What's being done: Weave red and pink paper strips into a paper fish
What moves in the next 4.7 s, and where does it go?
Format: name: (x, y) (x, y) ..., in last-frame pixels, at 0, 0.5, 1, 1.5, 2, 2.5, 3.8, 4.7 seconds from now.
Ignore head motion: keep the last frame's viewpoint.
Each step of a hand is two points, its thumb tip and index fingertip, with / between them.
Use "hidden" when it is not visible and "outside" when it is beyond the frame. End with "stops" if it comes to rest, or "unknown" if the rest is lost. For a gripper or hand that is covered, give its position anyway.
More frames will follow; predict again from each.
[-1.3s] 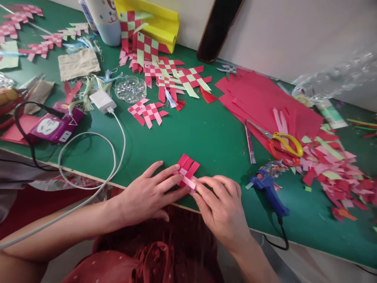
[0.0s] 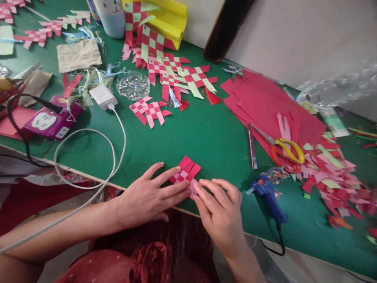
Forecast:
red and pink woven paper piece: (186, 175) (186, 173) (186, 173) (192, 174) (191, 180) (193, 185) (188, 173) (187, 178)
left hand: (169, 219)/(191, 193) (171, 223)/(192, 192) (171, 220)/(190, 194) (182, 191)/(197, 178) (185, 188)/(202, 172) (188, 194)/(204, 175) (171, 223)/(184, 190) (165, 200)/(186, 191)
right hand: (199, 194)/(194, 184) (193, 201)/(189, 189) (193, 211)/(189, 193) (194, 213)/(189, 193) (194, 213)/(190, 193) (195, 212)/(190, 194) (193, 211)/(190, 192) (268, 199)/(289, 185)

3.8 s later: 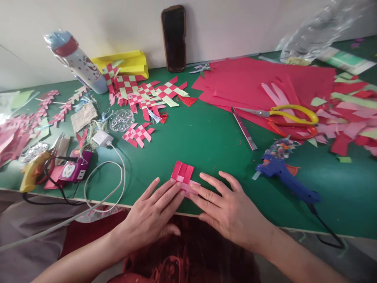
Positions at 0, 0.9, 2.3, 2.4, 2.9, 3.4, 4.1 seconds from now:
blue hot glue gun: (277, 169) (277, 169) outside outside outside outside hidden
left hand: (180, 231)/(184, 194) (171, 209)/(187, 195) (170, 212)/(187, 196) (171, 213)/(187, 197) (172, 216)/(187, 197) (174, 217)/(187, 197) (171, 214)/(186, 197)
right hand: (197, 213)/(187, 194) (275, 178)/(291, 155) outside outside outside (374, 155)/outside unknown

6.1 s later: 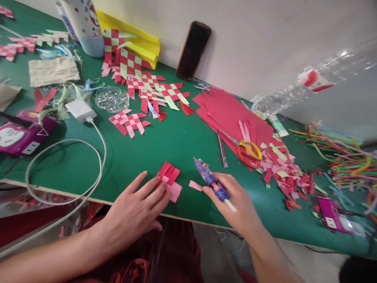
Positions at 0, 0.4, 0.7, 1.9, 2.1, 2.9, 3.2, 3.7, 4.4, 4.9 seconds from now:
blue hot glue gun: (211, 180) (241, 201) (226, 207) (236, 203) (238, 201) (219, 203) (216, 204) (216, 199) (218, 199) (223, 197)
small pink paper scrap: (196, 186) (195, 185) (195, 185) (197, 184) (200, 182) (191, 184) (188, 184) stops
left hand: (166, 226)/(169, 192) (174, 219)/(178, 187) (170, 217)/(178, 187) (174, 207)/(174, 196) (174, 207)/(176, 196) (174, 212)/(174, 196) (176, 209)/(174, 196) stops
right hand: (207, 185)/(209, 181) (233, 207)/(230, 204) (220, 213)/(223, 215) (229, 210)/(229, 210) (231, 206)/(231, 205) (214, 208)/(216, 209) (210, 209)/(214, 210) (211, 205)/(213, 207) (211, 204)/(220, 207) (217, 202)/(230, 209)

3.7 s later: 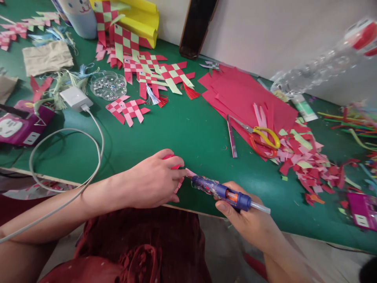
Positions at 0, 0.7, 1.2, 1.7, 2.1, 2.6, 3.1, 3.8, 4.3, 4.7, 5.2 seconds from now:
blue hot glue gun: (221, 192) (224, 192) (229, 190) (242, 181) (221, 155) (236, 176) (214, 225) (201, 215) (200, 213) (203, 213) (204, 216)
small pink paper scrap: (190, 173) (190, 172) (190, 172) (192, 165) stops
left hand: (177, 199)/(173, 187) (180, 200)/(177, 186) (180, 200)/(176, 186) (174, 207)/(175, 185) (172, 212)/(176, 184) (167, 219)/(180, 181) (169, 189)/(171, 179) (169, 182)/(175, 181) (168, 181)/(174, 182) (168, 180)/(170, 184) (170, 179)/(168, 184)
right hand: (215, 198)/(218, 199) (214, 197)/(226, 200) (222, 195)/(237, 203) (223, 181)/(234, 175) (214, 162)/(222, 157) (219, 178)/(229, 174) (202, 234)/(207, 229) (189, 223)/(197, 221) (186, 220)/(202, 226) (189, 220)/(208, 228) (193, 222)/(211, 231)

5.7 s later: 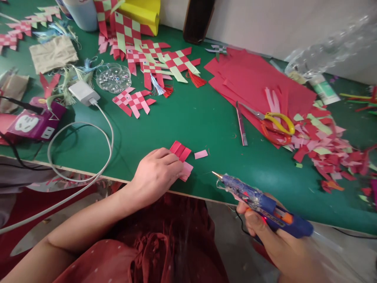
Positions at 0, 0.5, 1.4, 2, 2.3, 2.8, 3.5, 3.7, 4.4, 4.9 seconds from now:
blue hot glue gun: (262, 206) (261, 204) (262, 202) (254, 197) (237, 196) (236, 195) (235, 195) (233, 194) (228, 192) (214, 185)
left hand: (184, 169)/(181, 174) (185, 172)/(183, 174) (182, 196)/(183, 173) (179, 206)/(183, 175) (176, 176)/(183, 170) (183, 166)/(184, 167) (179, 165)/(180, 169) stops
right hand: (245, 209)/(243, 211) (240, 205)/(235, 206) (245, 203)/(237, 202) (236, 201)/(231, 199) (223, 201)/(221, 200) (224, 198)/(222, 199) (222, 197)/(220, 198) (220, 198)/(219, 198) (214, 197)/(215, 198) (202, 190)/(207, 193)

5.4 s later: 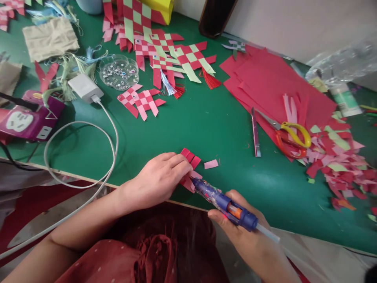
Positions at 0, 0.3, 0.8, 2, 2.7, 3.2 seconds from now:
blue hot glue gun: (224, 204) (223, 204) (243, 206) (267, 217) (311, 217) (357, 218)
left hand: (181, 173)/(187, 179) (183, 172)/(189, 177) (184, 170)/(188, 175) (184, 199)/(188, 175) (188, 217)/(188, 178) (186, 211)/(189, 180)
right hand: (208, 209)/(225, 215) (207, 208)/(228, 217) (230, 211)/(226, 213) (253, 221)/(241, 220) unknown

